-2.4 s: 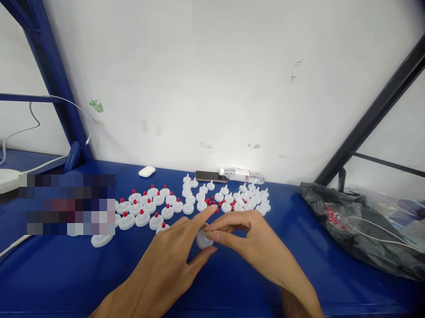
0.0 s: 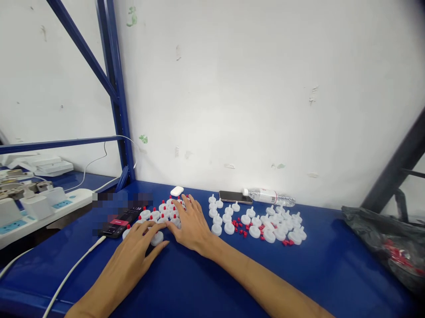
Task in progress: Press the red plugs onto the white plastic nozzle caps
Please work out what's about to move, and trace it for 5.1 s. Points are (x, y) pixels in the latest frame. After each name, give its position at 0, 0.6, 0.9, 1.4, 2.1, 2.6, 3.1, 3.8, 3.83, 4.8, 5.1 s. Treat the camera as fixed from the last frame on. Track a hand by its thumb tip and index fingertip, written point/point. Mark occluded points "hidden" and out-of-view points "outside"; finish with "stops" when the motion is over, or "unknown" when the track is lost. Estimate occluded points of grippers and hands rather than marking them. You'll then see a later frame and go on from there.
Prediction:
white nozzle cap: (216, 229) (216, 229) (216, 229) (226, 219) (224, 218) (227, 217) (233, 225) (227, 221) (224, 218) hidden hidden
small red plug: hidden hidden hidden hidden (234, 216) (235, 215) (230, 214) (225, 213) (224, 213) hidden hidden
left hand: (164, 238)/(166, 226) (196, 242)/(203, 232) (217, 232)/(211, 221) (224, 223)/(224, 216) (226, 224)/(227, 215) (227, 222)/(228, 213) (234, 229)/(233, 217) (227, 223)/(230, 215) (225, 220)/(228, 212) (222, 224)/(227, 218) (219, 227)/(228, 223)
right hand: (167, 221)/(173, 200) (236, 207)/(236, 214) (244, 230)/(249, 230) (241, 224)/(243, 227) (235, 217)/(234, 218) (236, 215)/(235, 217) (237, 224)/(226, 208) (234, 218)/(229, 210) (234, 215)/(230, 210) (245, 223)/(244, 228) (238, 221)/(235, 225)

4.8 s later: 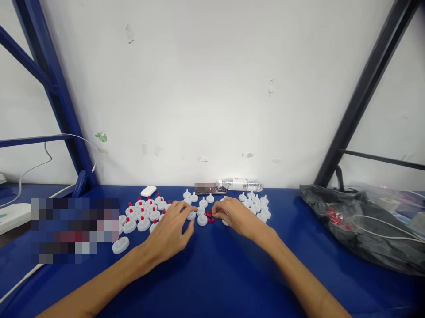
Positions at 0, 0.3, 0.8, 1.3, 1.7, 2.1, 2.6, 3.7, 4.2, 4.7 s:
white nozzle cap: (203, 220) (203, 220) (199, 224) (198, 227) (195, 225) (197, 219) (200, 221) (198, 221) (200, 220) (193, 222)
left hand: (192, 219)/(198, 212) (190, 222)/(200, 217) (184, 220)/(195, 216) (199, 232)/(199, 223) (197, 229)/(197, 223) (198, 222)/(199, 217) (199, 223)/(201, 218) (198, 224)/(197, 221) (199, 222)/(201, 218) (195, 225)/(194, 222)
right hand: (216, 214)/(215, 218) (208, 213)/(206, 217) (205, 217)/(203, 221) (201, 216)/(200, 220) (200, 217)/(198, 222) (199, 217)/(195, 210) (198, 224)/(201, 208) (193, 220)/(193, 210) (194, 220)/(192, 207) (214, 198)/(214, 205)

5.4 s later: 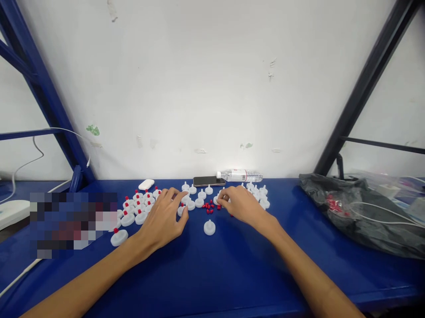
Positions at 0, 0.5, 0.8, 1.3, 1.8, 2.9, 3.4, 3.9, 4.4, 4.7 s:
white nozzle cap: (209, 228) (210, 228) (197, 212) (195, 213) (197, 210) (196, 224) (188, 217) hidden hidden hidden
white nozzle cap: hidden hidden hidden hidden hidden (238, 210) (222, 205) (203, 224) stops
small red plug: hidden hidden (205, 206) (201, 207) hidden (197, 218) (188, 210) hidden hidden hidden
small red plug: hidden hidden hidden hidden hidden hidden hidden hidden (239, 213) (228, 212)
left hand: (188, 207)/(189, 196) (207, 232)/(210, 224) (197, 218)/(197, 213) (194, 217)/(195, 215) (195, 216)/(197, 211) (196, 228)/(194, 221) (197, 217)/(195, 209) (203, 229)/(208, 217) stops
right hand: (219, 201)/(219, 208) (217, 206)/(216, 210) (206, 206)/(206, 211) (200, 207)/(202, 211) (197, 209)/(197, 202) (231, 193)/(237, 198) (224, 200)/(223, 200) (232, 204)/(234, 207) (246, 214)/(245, 218) (230, 214)/(231, 217)

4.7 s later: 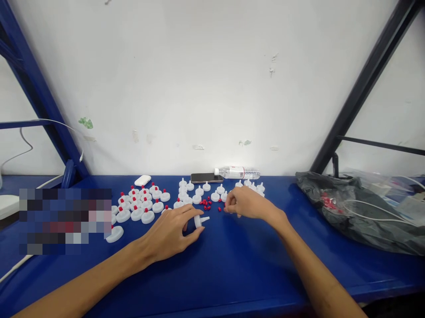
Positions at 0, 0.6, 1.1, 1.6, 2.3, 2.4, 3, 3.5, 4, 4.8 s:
white nozzle cap: (199, 221) (197, 214) (196, 212) (195, 212) (194, 212) (194, 210) (194, 212) (194, 213) (196, 215) (184, 212)
small red plug: (225, 208) (203, 209) (202, 207) (201, 205) (200, 203) (199, 203) hidden hidden (199, 210) (184, 206)
left hand: (201, 226)/(205, 216) (200, 219)/(200, 208) (199, 217)/(203, 199) (199, 217)/(207, 201) (200, 215)/(203, 200) (201, 214)/(202, 199) (203, 216)/(201, 207) (200, 218)/(198, 209) (201, 219)/(203, 201) (187, 215)/(186, 210)
right hand: (227, 211)/(228, 214) (203, 212)/(205, 209) (203, 210)/(206, 205) (202, 208)/(208, 206) (199, 206)/(198, 202) (203, 192)/(199, 196) (197, 198)/(192, 206) (197, 202)/(193, 203) (203, 189)/(203, 199) (216, 192)/(211, 193)

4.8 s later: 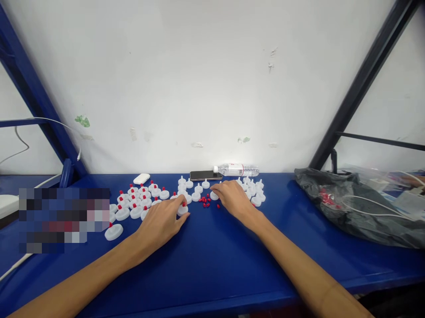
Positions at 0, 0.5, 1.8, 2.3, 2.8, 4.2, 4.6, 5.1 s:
white nozzle cap: (214, 195) (194, 219) (190, 208) (190, 205) (192, 209) (183, 214) (183, 214) hidden
white nozzle cap: hidden hidden hidden hidden hidden (203, 209) (196, 211) (193, 212)
left hand: (186, 212)/(185, 207) (188, 211)/(190, 208) (197, 212)/(196, 205) (196, 209)/(197, 197) (198, 211)/(198, 200) (200, 221)/(204, 200) (197, 217)/(202, 207) (194, 219)/(200, 209)
right hand: (215, 190)/(210, 191) (206, 197)/(206, 201) (193, 208)/(193, 204) (193, 204)/(188, 187) (189, 208)/(191, 191) (203, 204)/(202, 208) (215, 193)/(215, 196) (225, 202)/(224, 205)

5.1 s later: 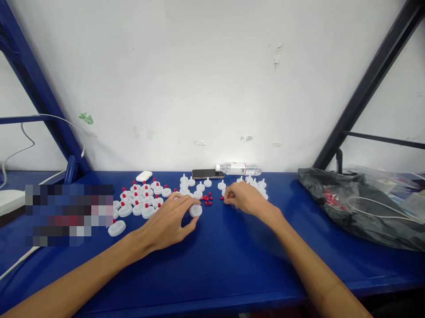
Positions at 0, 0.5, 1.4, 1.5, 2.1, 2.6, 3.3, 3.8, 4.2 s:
white nozzle cap: (195, 210) (194, 207) (193, 203) (193, 202) (196, 206) (196, 210) (189, 214) stops
white nozzle cap: hidden hidden hidden hidden hidden hidden (230, 197) (221, 193) (201, 207)
small red plug: (224, 200) (202, 201) (200, 197) (200, 198) (200, 201) (199, 203) hidden hidden hidden
left hand: (195, 216)/(202, 207) (196, 213)/(201, 202) (196, 208)/(200, 197) (195, 207)/(200, 195) (200, 211)/(204, 197) (199, 214)/(202, 204) (192, 215)/(192, 215) (198, 213)/(200, 201) (199, 214)/(202, 205)
right hand: (227, 201)/(226, 203) (201, 204)/(201, 200) (201, 198)/(199, 197) (202, 198)/(198, 196) (199, 207)/(189, 188) (207, 184)/(205, 188) (226, 188)/(226, 188) (221, 190)/(222, 193) (209, 193)/(210, 200)

